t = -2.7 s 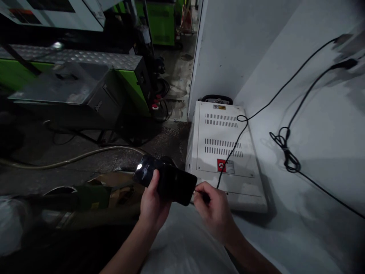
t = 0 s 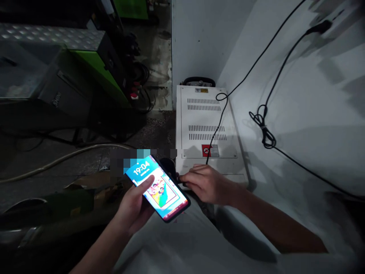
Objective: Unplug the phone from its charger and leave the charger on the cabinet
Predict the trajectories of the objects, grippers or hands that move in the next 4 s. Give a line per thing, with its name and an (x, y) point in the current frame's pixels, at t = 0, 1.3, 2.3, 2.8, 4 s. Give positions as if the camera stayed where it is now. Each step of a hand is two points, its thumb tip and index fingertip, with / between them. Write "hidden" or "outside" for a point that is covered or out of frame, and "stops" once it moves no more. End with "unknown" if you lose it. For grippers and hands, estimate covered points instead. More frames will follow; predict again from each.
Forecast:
black smartphone: (157, 186) (129, 202) hidden hidden hidden
left hand: (158, 176)/(160, 177) (100, 192)/(145, 178) unknown

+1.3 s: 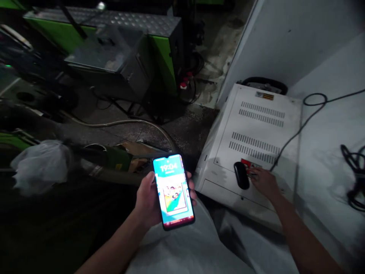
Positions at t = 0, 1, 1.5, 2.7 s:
black smartphone: (173, 191) outside outside outside
left hand: (155, 171)/(190, 174) outside outside unknown

